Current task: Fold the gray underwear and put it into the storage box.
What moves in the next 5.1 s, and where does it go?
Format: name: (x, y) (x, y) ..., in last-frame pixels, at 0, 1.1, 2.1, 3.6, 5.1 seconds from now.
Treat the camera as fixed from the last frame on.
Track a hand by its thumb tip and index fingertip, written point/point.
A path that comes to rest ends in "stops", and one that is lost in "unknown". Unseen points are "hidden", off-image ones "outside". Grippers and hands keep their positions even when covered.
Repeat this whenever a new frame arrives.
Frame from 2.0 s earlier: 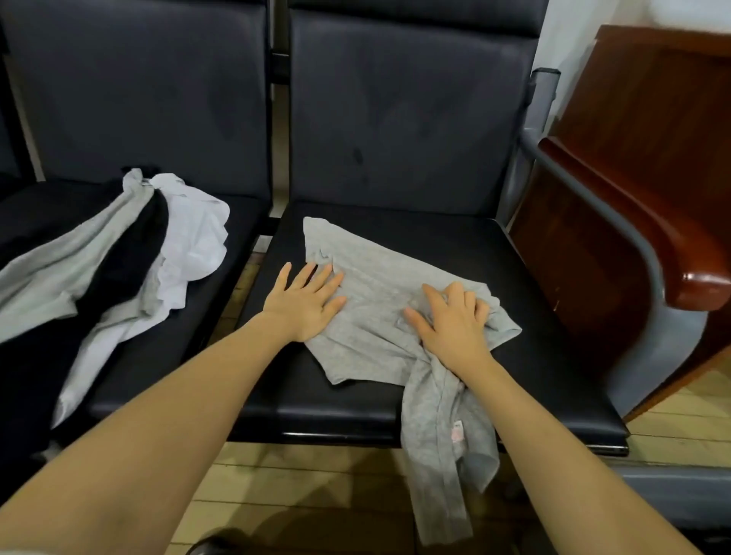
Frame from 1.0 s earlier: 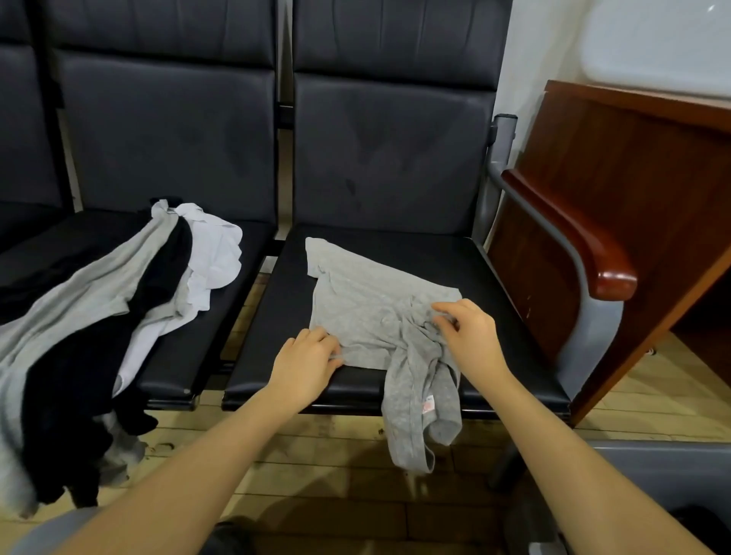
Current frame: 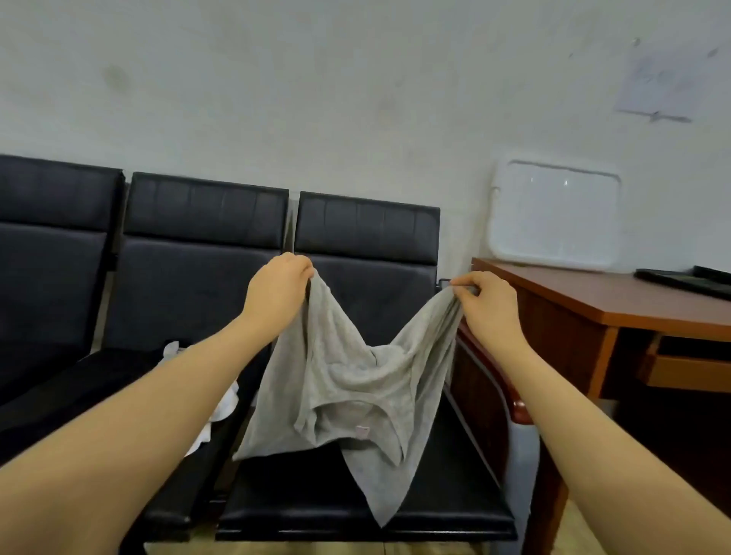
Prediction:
gray tank top undershirt: (363, 395) (381, 411) (376, 474) (358, 482) (357, 482)
left hand: (305, 265)/(307, 269) (304, 269)/(290, 276) (301, 354)/(300, 350) (317, 391)/(316, 394) (276, 457)/(262, 492)
right hand: (461, 284)/(451, 281) (500, 314)/(503, 316) (473, 360)/(471, 357) (405, 394)/(403, 393) (430, 476)/(430, 472)

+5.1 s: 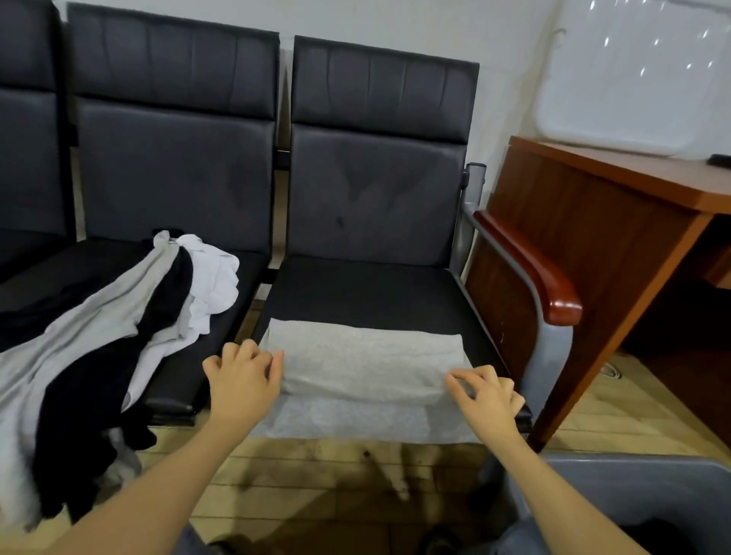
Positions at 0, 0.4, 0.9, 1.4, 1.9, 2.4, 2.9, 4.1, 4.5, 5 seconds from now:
gray tank top undershirt: (368, 378) (365, 369) (357, 349) (349, 349) (368, 358) (396, 366) (395, 367) (386, 366) (382, 355) (381, 349)
left hand: (278, 354)/(265, 386) (326, 366)/(318, 337) (297, 323)/(285, 302) (274, 314)/(278, 292) (350, 312)/(359, 293) (424, 327)/(427, 307) (375, 314)/(380, 301) (376, 331)/(369, 309) (370, 338)/(364, 311) (368, 370)/(363, 350)
right hand: (448, 376)/(447, 371) (417, 365)/(423, 344) (391, 334)/(395, 320) (362, 343)/(364, 323) (403, 348)/(400, 333) (446, 343)/(440, 340) (430, 321)/(448, 313) (399, 331)/(402, 317) (396, 316)/(389, 316) (386, 341)/(388, 339)

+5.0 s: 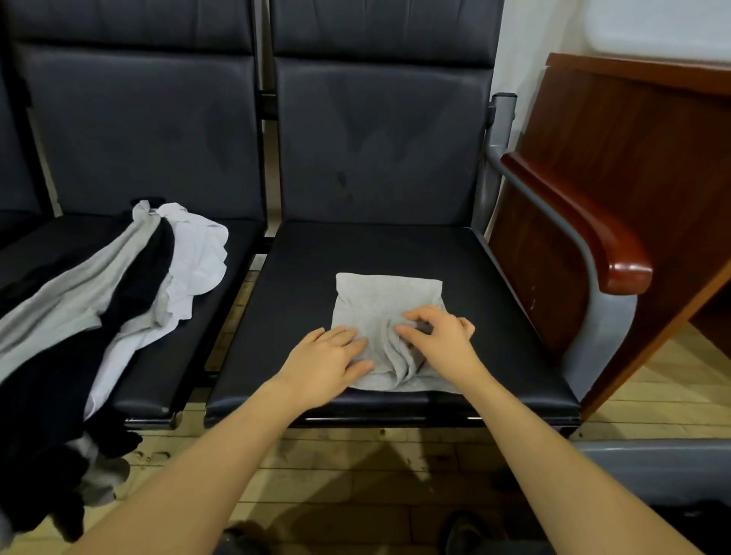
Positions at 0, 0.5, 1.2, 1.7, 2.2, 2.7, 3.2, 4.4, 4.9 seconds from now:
gray tank top undershirt: (391, 332) (392, 331) (392, 331) (390, 342) (394, 347) (394, 349) (511, 322) outside outside
left hand: (376, 359)/(371, 332) (371, 368)/(376, 361) (328, 360)/(332, 363) (348, 389)/(349, 387) (344, 312)/(340, 287) (351, 300)/(356, 277) (461, 248)/(469, 215) outside/(701, 499) outside
right hand: (397, 321)/(399, 318) (410, 332)/(409, 323) (433, 365)/(421, 355) (441, 386)/(435, 376) (450, 323)/(454, 300) (428, 319)/(414, 304) (595, 281)/(576, 244) outside outside/(727, 545)

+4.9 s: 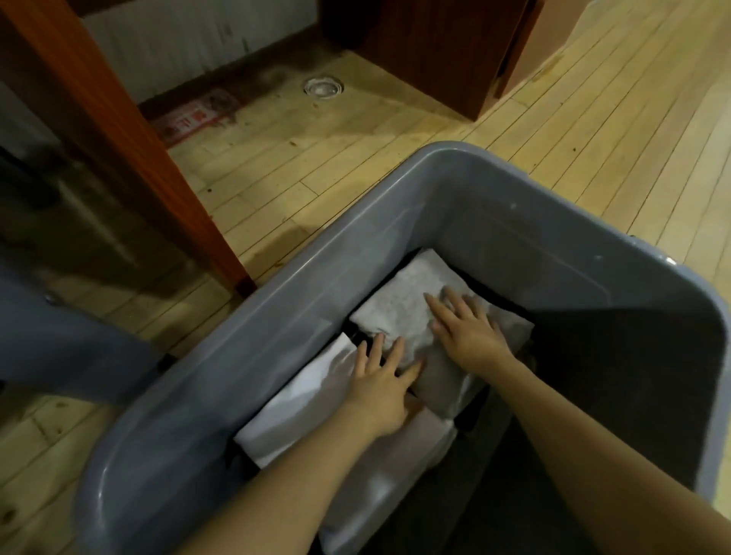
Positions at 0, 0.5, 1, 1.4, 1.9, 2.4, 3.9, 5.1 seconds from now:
gray tank top undershirt: (436, 330) (400, 326) stops
left hand: (414, 391)/(422, 350) (410, 354)/(403, 318) unknown
right hand: (433, 319)/(428, 292) (444, 318)/(445, 284) (245, 294)/(251, 156) unknown

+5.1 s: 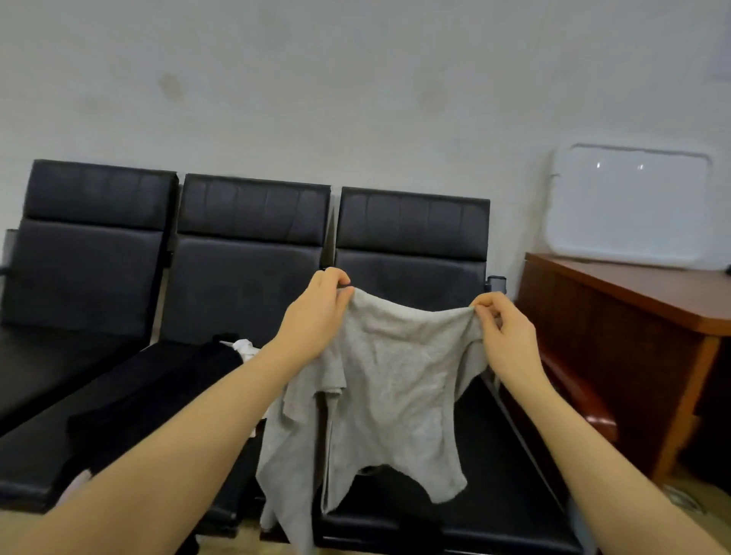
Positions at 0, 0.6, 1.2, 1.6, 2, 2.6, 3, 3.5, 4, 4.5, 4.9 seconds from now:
gray tank top undershirt: (371, 395) (423, 464) (386, 488) (369, 490) (374, 502) (366, 490) (367, 494) (401, 497) (410, 500) (419, 495) (418, 502)
left hand: (348, 283)/(347, 285) (410, 361)/(403, 358) (365, 414)/(366, 407) (339, 453)/(333, 441) (333, 475)/(332, 462) (317, 428)/(320, 419) (330, 423)/(336, 411) (417, 445)/(425, 439) (453, 468)/(457, 462) (441, 435)/(440, 448) (415, 442)/(418, 442)
right hand: (480, 307)/(470, 310) (490, 372)/(484, 372) (394, 441)/(399, 432) (353, 452)/(372, 435) (382, 455)/(384, 459) (383, 453)/(388, 455) (406, 464)/(394, 455) (444, 456)/(446, 442) (472, 462)/(465, 458) (462, 462)/(455, 445) (457, 457)/(448, 453)

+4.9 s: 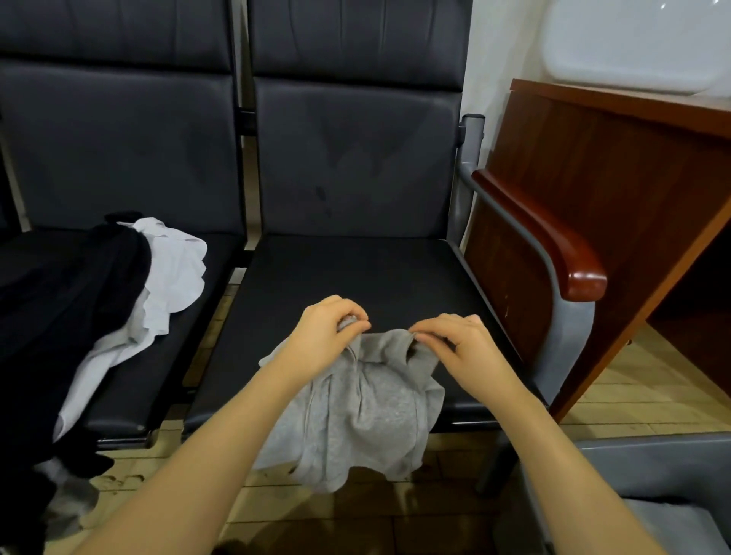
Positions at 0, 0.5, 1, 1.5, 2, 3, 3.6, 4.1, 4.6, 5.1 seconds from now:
gray tank top undershirt: (360, 406) (345, 399) (342, 324) (419, 258) (424, 317) (414, 398) (365, 390) (358, 395) (359, 396) (359, 363)
left hand: (365, 322)/(368, 322) (280, 296)/(287, 292) (222, 102)/(240, 109) outside (248, 48)/(237, 51) (261, 214)/(248, 182) (265, 256)/(270, 255) (274, 318)/(269, 308) (298, 313)/(300, 315) (304, 252)/(304, 255)
right hand: (416, 334)/(406, 331) (418, 322)/(412, 319) (519, 128)/(510, 138) outside (670, 73)/(663, 89) (675, 165)/(668, 164) (486, 272)/(486, 269) (433, 316)/(431, 319) (427, 321)/(424, 320) (420, 255)/(417, 255)

